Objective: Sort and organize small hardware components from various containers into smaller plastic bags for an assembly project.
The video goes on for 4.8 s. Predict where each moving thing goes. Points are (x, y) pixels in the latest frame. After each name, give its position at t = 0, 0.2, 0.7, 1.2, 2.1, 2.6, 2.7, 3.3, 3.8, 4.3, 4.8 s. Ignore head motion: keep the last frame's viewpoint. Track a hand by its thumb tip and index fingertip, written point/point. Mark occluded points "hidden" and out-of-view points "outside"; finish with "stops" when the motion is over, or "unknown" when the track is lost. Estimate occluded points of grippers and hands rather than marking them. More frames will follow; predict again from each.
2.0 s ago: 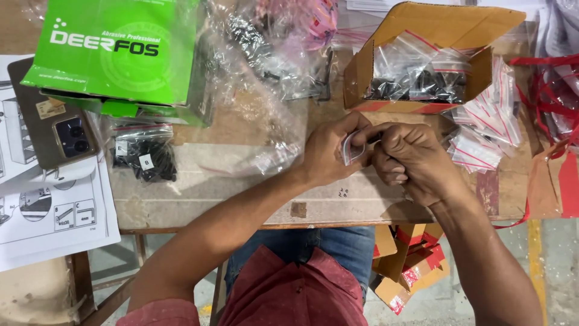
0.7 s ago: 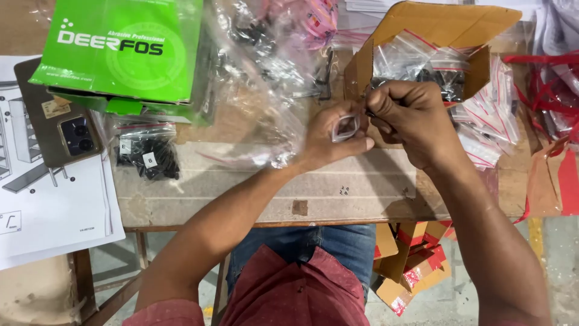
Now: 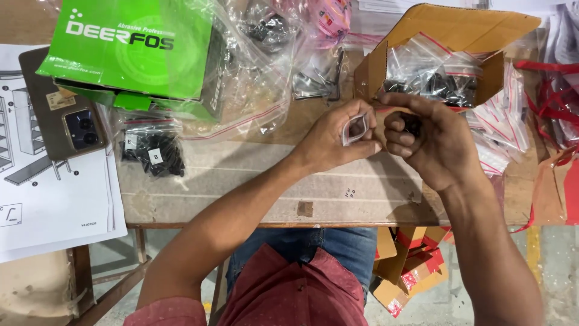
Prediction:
small clear zip bag: (356, 129) (355, 129) (354, 129) (355, 131) (356, 137) (343, 128) (342, 129) (338, 130) (345, 125) (359, 140) (356, 135)
handful of black screws: (411, 124) (416, 131) (409, 139) (408, 139) (407, 145) (406, 148) (403, 150) hidden hidden hidden (412, 143)
left hand: (377, 151)/(372, 129) (376, 151)/(370, 132) (376, 149)/(370, 128) (377, 150)/(371, 132) (372, 152)/(377, 112) (356, 126)/(373, 113) (359, 131)/(371, 117) (339, 126)/(360, 116) (364, 144)/(366, 128) (369, 153)/(376, 121) (378, 153)/(368, 130)
right hand: (414, 97)/(385, 101) (418, 117)/(399, 104) (411, 130)/(392, 111) (409, 125)/(395, 122) (374, 109)/(356, 115) (413, 135)/(396, 123) (406, 140)/(392, 128) (410, 131)/(397, 146) (415, 125)/(400, 132) (379, 127)/(361, 120) (409, 120)/(382, 111)

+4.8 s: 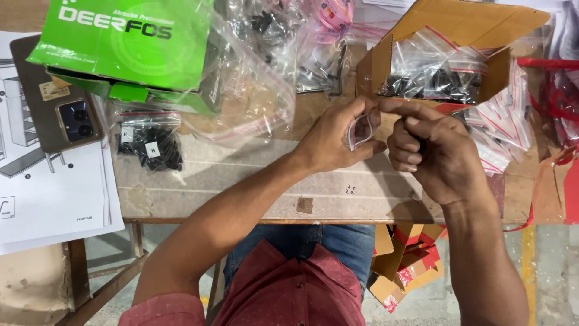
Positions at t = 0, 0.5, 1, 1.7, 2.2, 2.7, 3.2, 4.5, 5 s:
small clear zip bag: (360, 131) (363, 135) (361, 129) (361, 130) (361, 134) (361, 132) (361, 134) (354, 142) (361, 127)
handful of black screws: (418, 140) (407, 147) (413, 145) (415, 138) (410, 135) (405, 132) hidden hidden hidden
large clear plastic bag of screws: (253, 59) (253, 59) (253, 59) (253, 59) (253, 59) (253, 59) (253, 59) hidden (273, 36)
left hand: (382, 150)/(373, 126) (384, 154)/(378, 121) (380, 147)/(376, 120) (379, 148)/(374, 123) (376, 149)/(383, 112) (377, 148)/(374, 123) (375, 152)/(379, 115) (379, 144)/(373, 122) (376, 139)/(374, 119)
right hand: (417, 117)/(389, 107) (400, 102)/(369, 101) (424, 136)/(405, 108) (427, 119)/(393, 123) (392, 115)/(372, 120) (412, 116)/(385, 99) (385, 124)/(366, 106) (200, 52)/(201, 44) outside

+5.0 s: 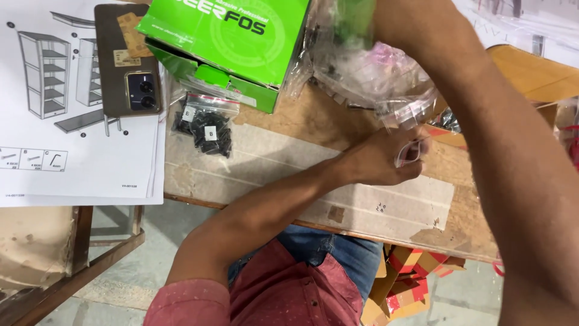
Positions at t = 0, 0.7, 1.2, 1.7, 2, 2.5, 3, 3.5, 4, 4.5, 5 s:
small clear zip bag: (409, 153) (403, 154) (422, 144) (442, 140) (443, 141) (441, 147) (432, 149) (432, 152) (432, 155) stops
left hand: (423, 168)/(424, 148) (409, 130)/(444, 136) (429, 175)/(435, 143) (419, 159)/(424, 131) (420, 154)/(425, 129) (419, 150)/(426, 127) (418, 151)/(422, 129) (418, 150)/(420, 129) (419, 154)/(423, 132) (420, 158)/(424, 136) (406, 153)/(426, 135)
right hand: (450, 28)/(442, 29) (450, 166)/(451, 158) (421, 167)/(422, 160) (435, 159)/(432, 151) (455, 158)/(436, 153) (437, 166)/(442, 152) (439, 163)/(445, 156) (443, 172)/(448, 155) (439, 165)/(442, 153) (439, 164)/(441, 149) (434, 166)/(439, 149)

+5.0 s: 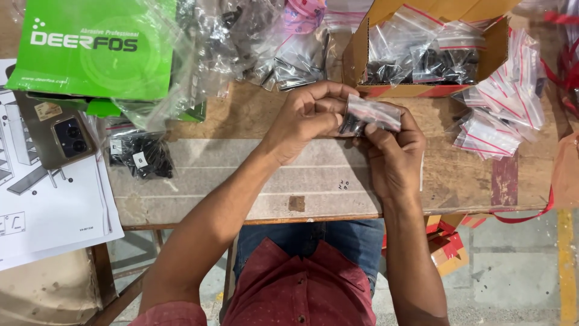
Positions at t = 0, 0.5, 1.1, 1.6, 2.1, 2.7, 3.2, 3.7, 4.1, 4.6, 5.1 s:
small clear zip bag: (369, 116) (364, 117) (363, 123) (364, 125) (368, 130) (357, 121) (360, 128) (370, 125) (369, 123) (406, 45) (401, 40)
left hand: (336, 120)/(355, 94) (353, 114)/(356, 111) (357, 120)/(359, 109) (357, 123)/(360, 113) (358, 130)/(362, 122) (354, 124)/(355, 113) (361, 129)/(362, 124) (359, 123)/(363, 111) (352, 115)/(358, 100) (358, 113)/(360, 95) (367, 134)/(371, 115)
right hand: (372, 126)/(375, 105) (387, 118)/(382, 112) (377, 123)/(381, 116) (377, 125)/(381, 117) (369, 130)/(370, 126) (372, 125)/(375, 122) (376, 125)/(379, 125) (355, 133)/(370, 123) (377, 120)/(388, 118) (438, 47)/(448, 35) (429, 32)/(427, 24)

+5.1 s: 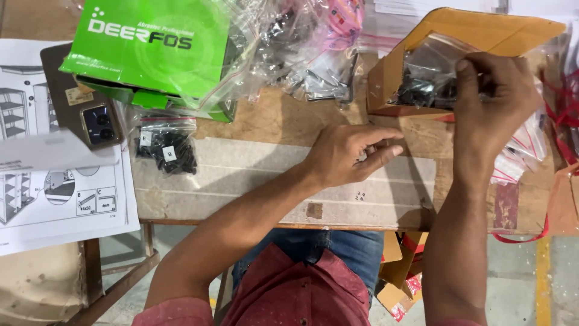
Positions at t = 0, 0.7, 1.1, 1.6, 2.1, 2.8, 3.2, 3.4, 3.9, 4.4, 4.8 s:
small clear zip bag: (434, 71) (420, 79) (413, 76) hidden hidden hidden hidden hidden hidden hidden hidden
small clear zip bag: hidden hidden hidden hidden hidden hidden hidden hidden hidden (405, 38) (364, 124)
left hand: (395, 153)/(399, 136) (397, 152)/(401, 134) (397, 151)/(400, 133) (386, 156)/(390, 146) (374, 159)/(365, 155) (380, 153)/(375, 137) (374, 156)/(365, 154) (376, 155)/(368, 153) (386, 151)/(385, 141) (383, 138)/(386, 121) (365, 110)/(365, 93)
right hand: (460, 67)/(461, 59) (431, 63)/(431, 52) (430, 62)/(436, 36) (341, 26)/(333, 2) (356, 23)/outside (329, 12)/outside (337, 18)/outside (341, 23)/(328, 2) (352, 6)/(343, 1) outside/(408, 15) (386, 132)/(382, 129)

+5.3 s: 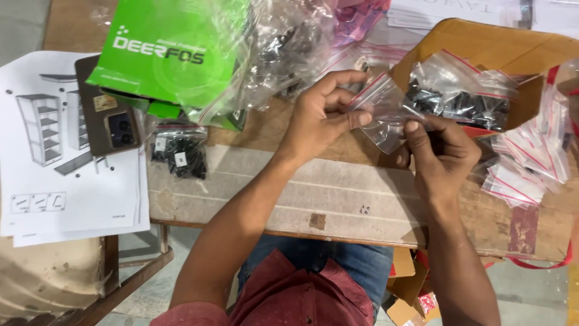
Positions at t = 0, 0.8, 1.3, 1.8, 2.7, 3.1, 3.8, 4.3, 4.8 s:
small clear zip bag: (384, 112) (370, 128) (381, 122) (382, 122) (387, 129) (371, 134) (383, 134) (370, 144) (382, 142)
large clear plastic bag of screws: (276, 50) (276, 50) (276, 50) (276, 50) (276, 50) (276, 50) (276, 50) (276, 50) (333, 47)
left hand: (369, 118)/(365, 77) (365, 119)/(368, 81) (394, 144)/(388, 130) (380, 129)/(378, 123) (379, 132)/(370, 134) (368, 137)/(363, 136) (373, 147)/(381, 115) (372, 132)/(374, 118) (373, 145)/(385, 108)
right hand: (411, 126)/(409, 123) (382, 146)/(384, 131) (384, 146)/(392, 139) (385, 136)/(390, 128) (404, 130)/(406, 124) (396, 132)/(401, 125) (398, 131)/(407, 128) (226, 26)/(182, 17) (353, 24)/(357, 33)

